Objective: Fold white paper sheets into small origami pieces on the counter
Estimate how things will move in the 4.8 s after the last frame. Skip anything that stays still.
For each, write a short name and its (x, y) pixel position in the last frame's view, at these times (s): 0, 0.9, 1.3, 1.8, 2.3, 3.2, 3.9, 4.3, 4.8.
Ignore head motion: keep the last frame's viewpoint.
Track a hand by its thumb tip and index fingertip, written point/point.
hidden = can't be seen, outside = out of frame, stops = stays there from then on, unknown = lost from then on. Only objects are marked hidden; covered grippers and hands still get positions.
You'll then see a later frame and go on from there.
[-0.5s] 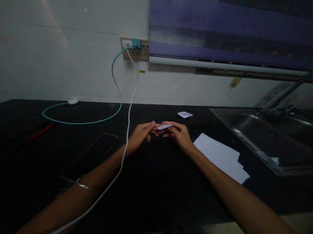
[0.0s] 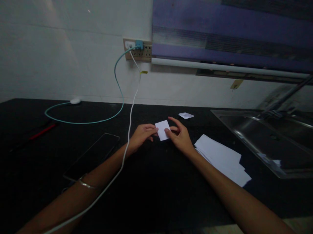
white folded origami paper: (163, 130) (160, 136) (161, 136) (160, 136) (162, 137) (160, 136) (160, 132) (160, 130) (159, 140)
left hand: (160, 130)/(159, 131) (156, 130)/(158, 133) (161, 131)/(159, 136) (161, 130)/(158, 136) (161, 130)/(159, 135) (160, 133)/(157, 141) (162, 134)/(159, 141) (162, 134)/(154, 137) (159, 131)/(158, 137)
right hand: (166, 130)/(167, 119) (164, 140)/(157, 138) (162, 141)/(156, 138) (162, 140)/(157, 137) (163, 134)/(161, 129) (163, 134)/(161, 134) (163, 133)/(161, 130) (163, 133)/(164, 131) (164, 137)/(161, 134)

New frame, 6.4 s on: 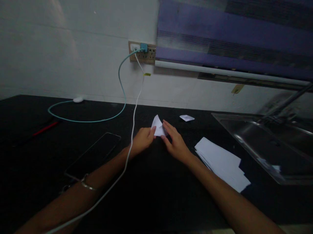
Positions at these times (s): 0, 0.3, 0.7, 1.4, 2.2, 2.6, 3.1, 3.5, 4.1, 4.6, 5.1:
white folded origami paper: (158, 127) (158, 127) (162, 130) (163, 136) (166, 137) (165, 137) (162, 136) (161, 137) (162, 134) (162, 133) (161, 138)
left hand: (157, 128)/(155, 138) (157, 128)/(155, 138) (160, 133)/(158, 141) (161, 137)/(156, 130) (158, 134)/(161, 134) (160, 139)/(161, 135) (159, 136)/(160, 136) (161, 137)/(161, 136) (156, 134)/(162, 133) (156, 127)/(158, 127) (162, 138)/(160, 142)
right hand: (162, 138)/(162, 122) (160, 141)/(161, 123) (164, 134)/(166, 133) (164, 138)/(165, 137) (166, 137)/(166, 135) (166, 137)/(166, 135) (166, 136)/(165, 133) (164, 136)/(163, 134) (169, 135)/(165, 132) (169, 135)/(166, 135) (168, 138)/(162, 132)

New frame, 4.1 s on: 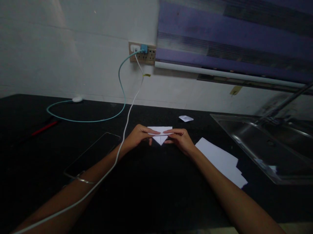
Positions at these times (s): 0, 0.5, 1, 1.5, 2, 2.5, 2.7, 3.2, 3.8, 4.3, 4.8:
white folded origami paper: (161, 134) (161, 134) (160, 138) (160, 137) (162, 134) (162, 130) (161, 129) (161, 129) (163, 126) (164, 125) (162, 128)
left hand: (156, 135)/(161, 134) (156, 127)/(157, 128) (161, 138)/(159, 142) (162, 139)/(159, 143) (158, 135)/(156, 145) (157, 130)/(159, 128) (158, 131)/(159, 129) (158, 130)/(160, 131) (156, 128)/(157, 127) (157, 127)/(157, 127) (162, 134)/(163, 134)
right hand: (168, 135)/(164, 132) (168, 135)/(165, 135) (167, 139)/(162, 133) (164, 137)/(162, 136) (168, 132)/(170, 136) (169, 129)/(166, 129) (169, 130)/(165, 127) (168, 130)/(165, 131) (170, 129)/(170, 128) (170, 128)/(174, 126) (168, 129)/(172, 128)

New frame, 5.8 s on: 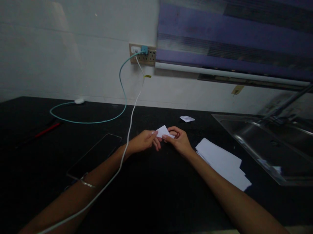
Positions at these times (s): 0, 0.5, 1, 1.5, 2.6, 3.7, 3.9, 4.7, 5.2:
white folded origami paper: (163, 132) (162, 132) (160, 135) (161, 135) (160, 133) (160, 129) (160, 127) (159, 140) (158, 149)
left hand: (160, 131)/(162, 144) (161, 132)/(160, 136) (158, 136)/(159, 139) (159, 137)/(159, 141) (160, 136)/(160, 140) (162, 132)/(162, 136) (163, 130)/(162, 135) (161, 136)/(164, 139) (165, 147)/(167, 150)
right hand: (163, 137)/(166, 132) (162, 136)/(162, 134) (168, 138)/(164, 138) (169, 141)/(164, 139) (168, 135)/(170, 133) (166, 134)/(166, 130) (166, 133)/(165, 132) (166, 134)/(163, 135) (164, 143)/(164, 143)

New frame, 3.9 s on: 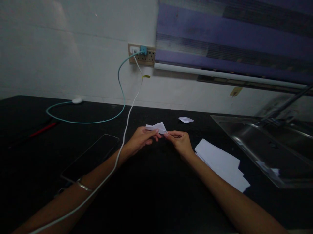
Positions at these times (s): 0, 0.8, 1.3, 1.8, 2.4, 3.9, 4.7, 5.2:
white folded origami paper: (158, 128) (157, 141) (156, 150) (157, 143) (159, 144) (161, 140) (159, 142) (163, 133)
left hand: (161, 131)/(160, 136) (159, 137)/(162, 140) (163, 148)/(166, 151) (161, 137)/(158, 145) (162, 138)/(160, 146) (165, 135)/(165, 145) (161, 134)/(161, 145) (160, 139)/(161, 131)
right hand: (164, 134)/(164, 133) (164, 135)/(161, 136) (162, 144)/(162, 144) (167, 133)/(165, 133) (163, 136)/(162, 136) (168, 137)/(163, 136) (163, 137)/(161, 134) (170, 131)/(169, 129)

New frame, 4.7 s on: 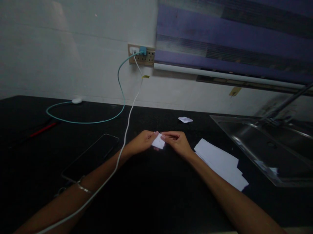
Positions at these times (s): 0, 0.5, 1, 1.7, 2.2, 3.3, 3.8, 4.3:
white folded origami paper: (159, 142) (162, 133) (161, 133) (163, 131) (161, 131) (161, 136) stops
left hand: (160, 134)/(160, 145) (160, 139)/(161, 130) (157, 133)/(159, 133) (157, 134)/(158, 130) (157, 132)/(156, 127) (157, 134)/(157, 140) stops
right hand: (163, 137)/(161, 134) (169, 131)/(168, 129) (166, 135)/(164, 130) (169, 132)/(168, 130) (167, 134)/(168, 133) (165, 135)/(164, 132) (163, 136)/(162, 134) (165, 135)/(164, 135)

